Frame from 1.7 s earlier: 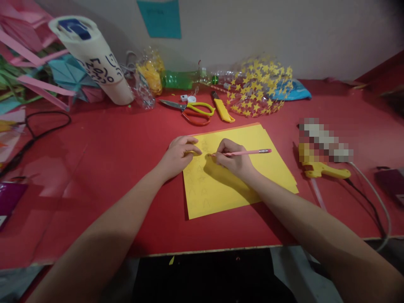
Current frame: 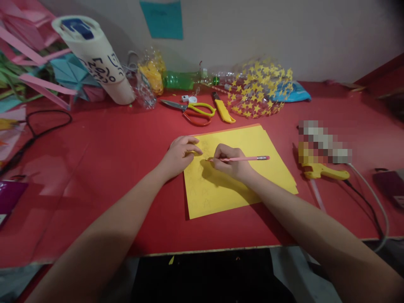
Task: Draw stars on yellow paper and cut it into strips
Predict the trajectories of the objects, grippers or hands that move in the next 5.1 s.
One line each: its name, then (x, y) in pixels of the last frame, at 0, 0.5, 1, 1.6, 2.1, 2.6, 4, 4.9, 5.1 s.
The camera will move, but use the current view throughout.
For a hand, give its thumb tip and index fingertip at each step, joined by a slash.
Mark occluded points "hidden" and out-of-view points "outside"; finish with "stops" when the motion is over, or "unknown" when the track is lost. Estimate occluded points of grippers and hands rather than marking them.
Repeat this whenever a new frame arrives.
pink pencil: (239, 159) (256, 142) (248, 163) (247, 163) (246, 164) (246, 163) (249, 161) (246, 163) (245, 164)
left hand: (190, 153)/(201, 155) (190, 153)/(201, 155) (196, 157)/(201, 155) (196, 160)/(200, 158) stops
right hand: (214, 162)/(219, 162) (225, 148)/(229, 148) (218, 167)/(220, 167) (217, 168)/(222, 170) (216, 170)/(221, 171) (216, 165)/(223, 167) (220, 166)/(226, 167) (218, 168)/(223, 169) (214, 167)/(221, 169)

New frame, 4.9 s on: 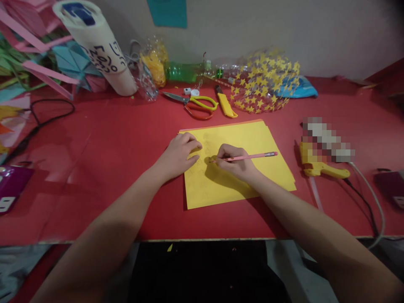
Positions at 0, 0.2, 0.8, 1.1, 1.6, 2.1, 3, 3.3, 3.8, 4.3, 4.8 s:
right hand: (217, 162)/(222, 163) (214, 161)/(220, 163) (217, 159)/(222, 162) (219, 159)/(225, 161) (220, 159)/(226, 160) (218, 163)/(223, 164) (215, 163)/(221, 164) (216, 165)/(221, 166) (216, 152)/(221, 153) (215, 159)/(219, 158) (216, 155)/(220, 158)

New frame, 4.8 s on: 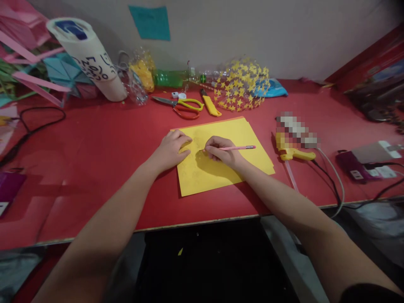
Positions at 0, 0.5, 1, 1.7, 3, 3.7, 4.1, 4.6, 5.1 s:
pink pencil: (230, 148) (231, 138) (230, 149) (230, 150) (230, 151) (230, 151) (233, 149) (233, 150) (229, 152)
left hand: (189, 149)/(191, 142) (188, 148)/(192, 141) (190, 154)/(192, 141) (192, 162)/(197, 145) (195, 168)/(197, 144) unknown
right hand: (204, 148)/(207, 150) (209, 133)/(211, 145) (206, 153)/(209, 151) (206, 157)/(210, 156) (205, 155)/(211, 156) (208, 154)/(212, 155) (209, 156)/(214, 155) (209, 156)/(215, 156) (206, 157)/(211, 157)

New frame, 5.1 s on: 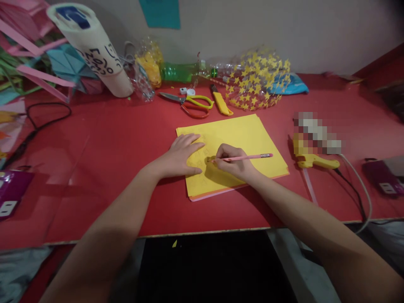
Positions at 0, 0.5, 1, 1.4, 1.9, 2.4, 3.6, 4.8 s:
pink pencil: (242, 157) (241, 159) (244, 158) (246, 156) (244, 161) (242, 164) (249, 147) (241, 159)
left hand: (202, 172)/(206, 146) (202, 171)/(205, 146) (202, 172)/(206, 146) (202, 172)/(205, 147) (202, 172)/(205, 146) (202, 171)/(205, 146) (198, 164)/(200, 142) (198, 171)/(202, 145)
right hand: (215, 161)/(221, 162) (214, 160)/(219, 162) (216, 159)/(223, 160) (220, 159)/(225, 159) (217, 162)/(223, 163) (215, 165)/(220, 166) (218, 148)/(222, 152) (214, 166)/(219, 166)

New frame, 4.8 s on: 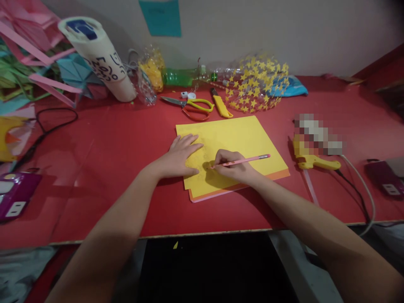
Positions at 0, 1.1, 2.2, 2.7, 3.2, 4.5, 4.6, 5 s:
pink pencil: (241, 161) (243, 160) (241, 162) (238, 163) (241, 163) (242, 168) stops

